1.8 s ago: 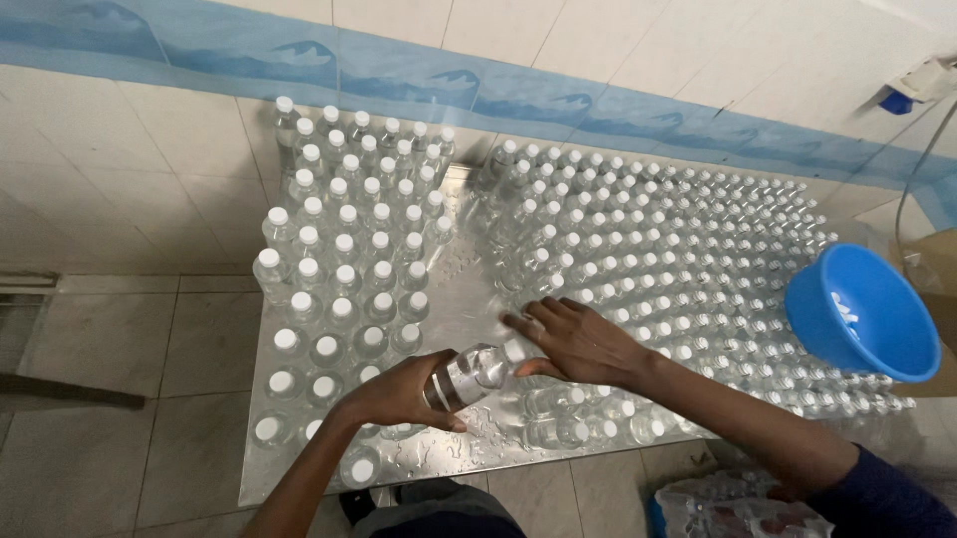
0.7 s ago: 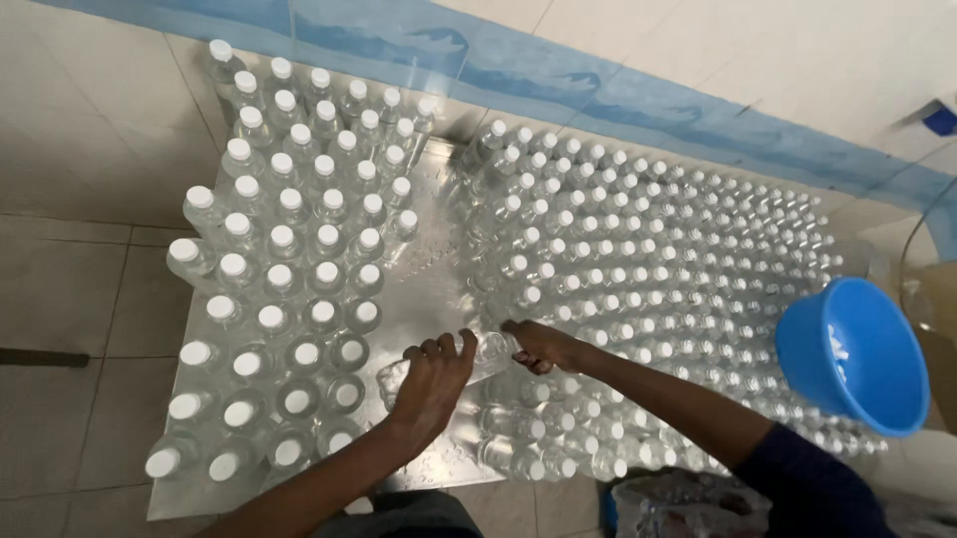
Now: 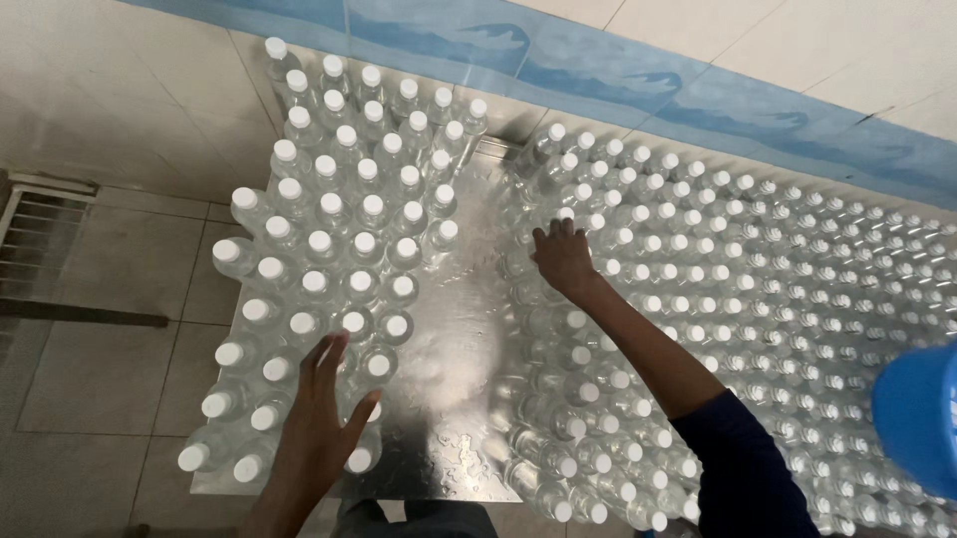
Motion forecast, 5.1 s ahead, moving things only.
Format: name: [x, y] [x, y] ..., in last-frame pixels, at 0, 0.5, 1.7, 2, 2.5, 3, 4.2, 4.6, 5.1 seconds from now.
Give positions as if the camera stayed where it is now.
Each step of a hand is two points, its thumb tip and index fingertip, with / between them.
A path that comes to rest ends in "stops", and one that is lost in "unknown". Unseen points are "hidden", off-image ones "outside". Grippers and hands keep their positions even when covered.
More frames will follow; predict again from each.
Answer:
clear water bottle with white cap: [440, 247] [449, 264] [374, 382] [396, 448] [418, 526] [465, 469] hidden hidden hidden
clear water bottle with white cap: [437, 211] [437, 211] [437, 211] [437, 211] [437, 211] [437, 211] [437, 211] [467, 250] [399, 383]
left hand: [378, 392]/[345, 331] [411, 408]/[384, 341] [406, 406]/[395, 363] [412, 502]/[424, 421] outside/[452, 502] [458, 494]/[487, 433] [398, 442]/[378, 391] [405, 427]/[377, 367] [419, 383]/[420, 354]
right hand: [528, 252]/[533, 227] [434, 277]/[458, 221] [446, 401]/[452, 345] [454, 423]/[461, 384] [484, 496]/[500, 472] [535, 437]/[545, 475] [438, 234]/[450, 179] [448, 265]/[478, 206] [446, 335]/[468, 269]

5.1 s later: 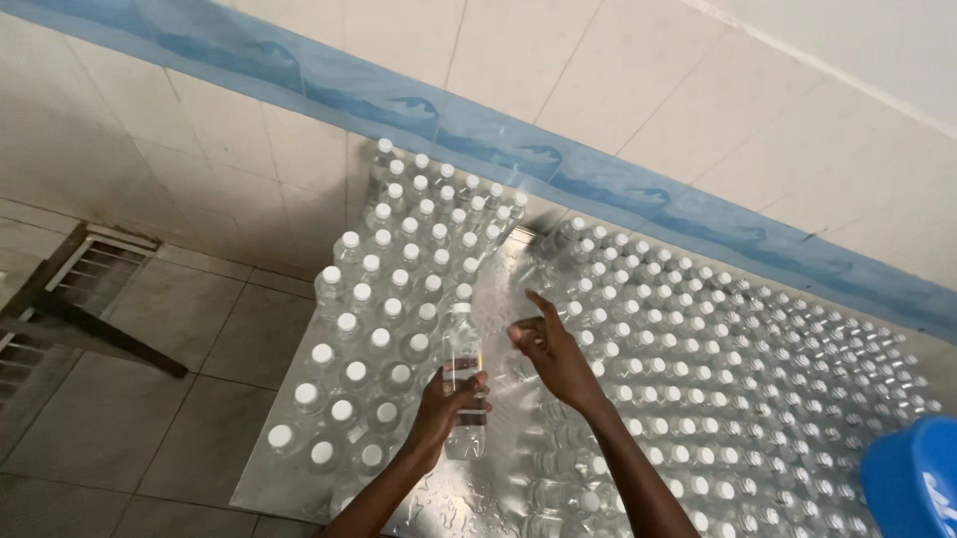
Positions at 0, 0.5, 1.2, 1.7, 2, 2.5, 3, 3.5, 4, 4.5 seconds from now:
clear water bottle with white cap: [464, 381] [432, 374] [474, 419] [480, 475] outside [478, 506] [518, 447] [533, 388] hidden hidden
clear water bottle with white cap: [514, 212] [514, 212] [514, 212] [514, 212] [514, 212] [514, 212] [514, 212] [514, 212] [514, 212] [513, 232]
left hand: [483, 377]/[478, 363] [448, 372]/[441, 361] [489, 469]/[484, 403] [469, 531]/[490, 457] outside [494, 490]/[510, 472] [523, 435]/[555, 445] [512, 411]/[511, 368] [522, 410]/[509, 374] [512, 411]/[504, 385]
right hand: [515, 331]/[527, 292] [534, 406]/[544, 365] [538, 409]/[532, 362] [539, 439]/[566, 484] outside/[547, 523] [536, 500]/[565, 537] [563, 487]/[570, 510] [551, 394]/[558, 383] [548, 277]/[548, 259] [523, 239]/[528, 220]

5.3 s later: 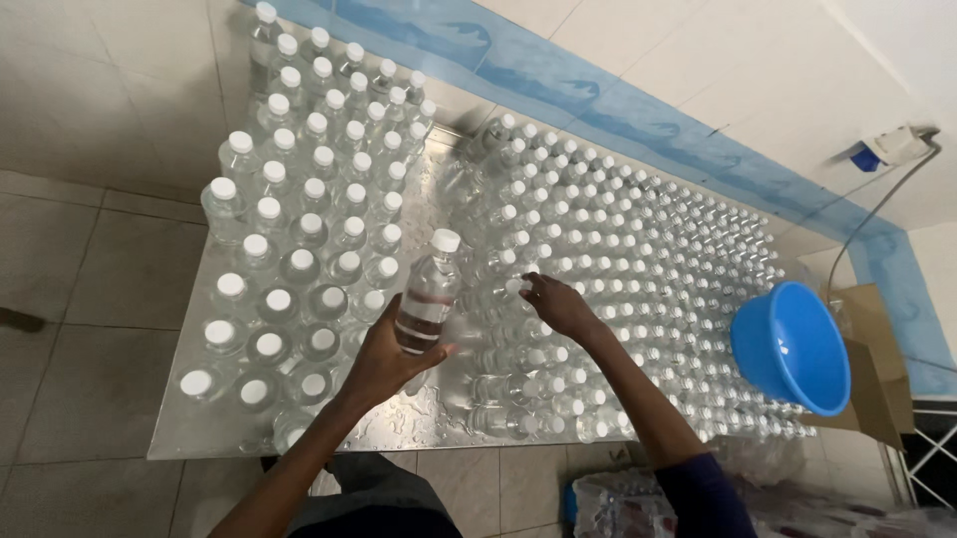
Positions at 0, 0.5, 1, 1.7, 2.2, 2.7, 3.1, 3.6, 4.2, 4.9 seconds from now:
clear water bottle with white cap: [426, 303] [408, 333] [363, 292] [421, 305] [450, 354] [435, 424] [438, 371] [492, 368] [478, 334] hidden
left hand: [455, 354]/[429, 303] [432, 369]/[412, 328] [391, 302]/[384, 296] [448, 356]/[419, 303] [437, 401]/[443, 332] [400, 472]/[428, 417] [395, 390]/[442, 340] [466, 415]/[479, 352] [458, 376]/[466, 323] [407, 379]/[408, 352]
right hand: [521, 290]/[522, 280] [507, 294]/[499, 262] [528, 339]/[525, 325] [515, 297]/[508, 260] [511, 331]/[526, 336] [500, 416]/[503, 386] [490, 353]/[505, 365] [547, 332]/[559, 364] [507, 322]/[502, 324] [429, 307]/[424, 272]

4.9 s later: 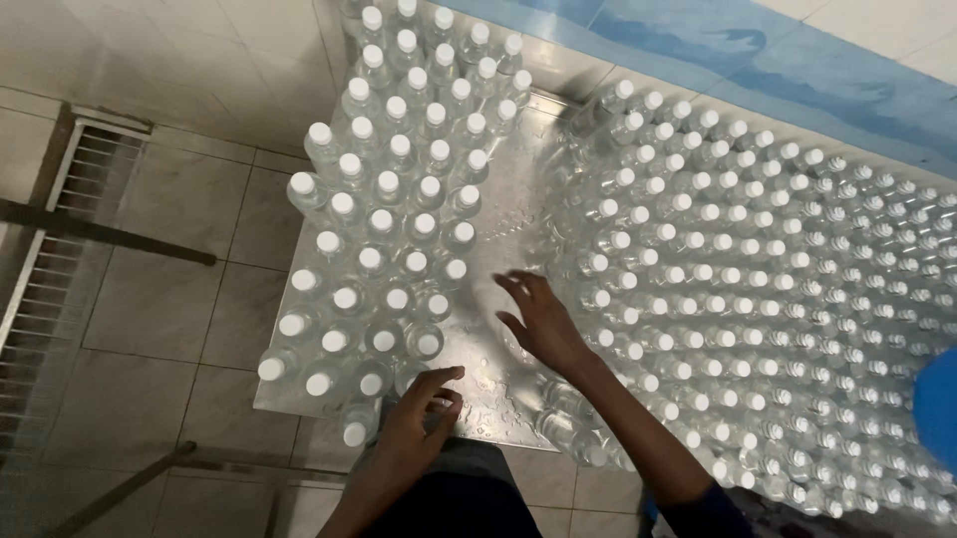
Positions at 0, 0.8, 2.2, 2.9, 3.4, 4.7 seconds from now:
clear water bottle with white cap: [450, 276] [485, 337] [519, 337] [525, 344] [488, 360] [544, 440]
left hand: [459, 402]/[465, 372] [489, 382]/[473, 327] [544, 378]/[519, 365] [561, 391]/[529, 362] [518, 367]/[500, 363] [530, 487]/[534, 423]
right hand: [502, 314]/[500, 276] [483, 304]/[506, 272] [664, 385]/[647, 363] [667, 416]/[654, 384] [632, 425]/[622, 392] [608, 446]/[616, 431]

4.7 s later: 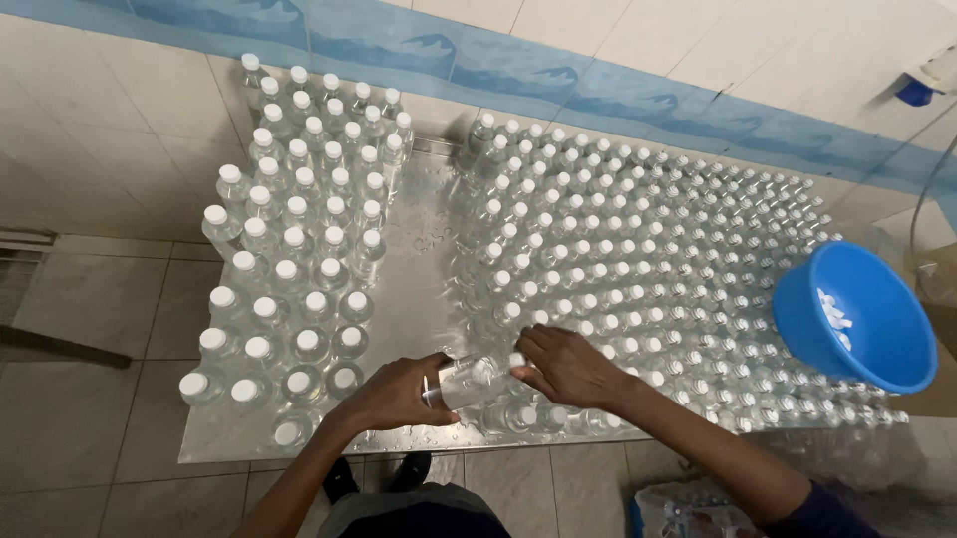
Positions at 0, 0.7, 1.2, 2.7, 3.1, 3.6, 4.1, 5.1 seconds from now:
clear water bottle with white cap: [464, 384] [476, 419] [455, 360] hidden hidden hidden hidden hidden
clear water bottle with white cap: [345, 381] [345, 381] [345, 381] [369, 382] [377, 354] [332, 315] [356, 282] [415, 325]
left hand: [454, 419]/[453, 372] [463, 456]/[466, 429] [440, 350]/[464, 340] [338, 416]/[340, 366] [394, 342]/[391, 324] [339, 294]/[343, 290] [371, 298]/[363, 270] [390, 348]/[414, 302]
right hand: [514, 367]/[523, 359] [521, 384]/[540, 409] [511, 357]/[534, 371] [359, 400]/[381, 346] [383, 325]/[411, 290] [420, 352]/[429, 337] [408, 303]/[412, 277] [468, 294]/[498, 344]

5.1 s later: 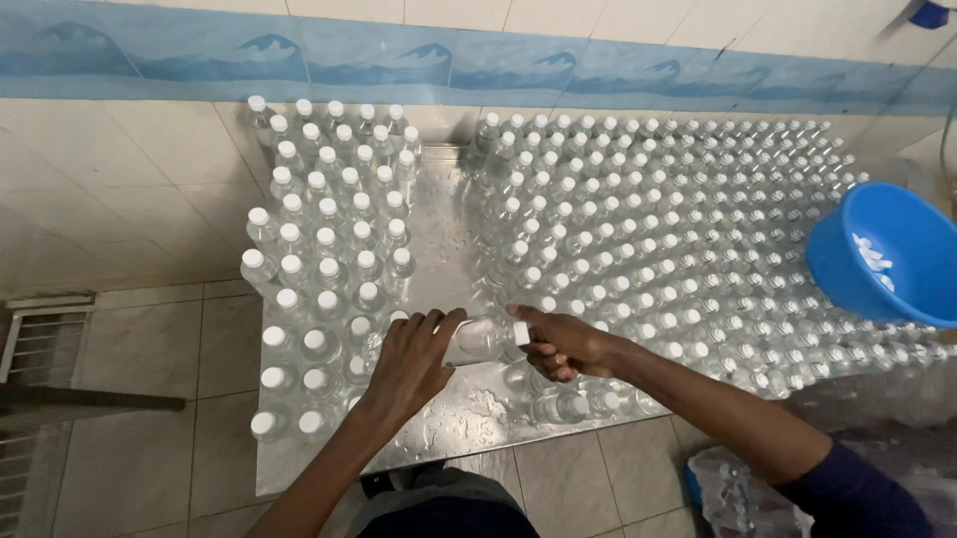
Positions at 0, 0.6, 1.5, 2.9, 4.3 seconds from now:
clear water bottle with white cap: [464, 341] [482, 363] [502, 386] [494, 177] hidden
clear water bottle with white cap: [361, 455] [361, 455] [361, 455] [361, 455] [432, 370]
left hand: [446, 367]/[461, 319] [469, 392]/[482, 343] [490, 428]/[505, 371] [295, 401]/[233, 375] [457, 364]/[458, 356]
right hand: [514, 305]/[551, 349] [527, 328]/[550, 362] [537, 355]/[563, 380] [485, 167]/[485, 162] [522, 400]/[512, 391]

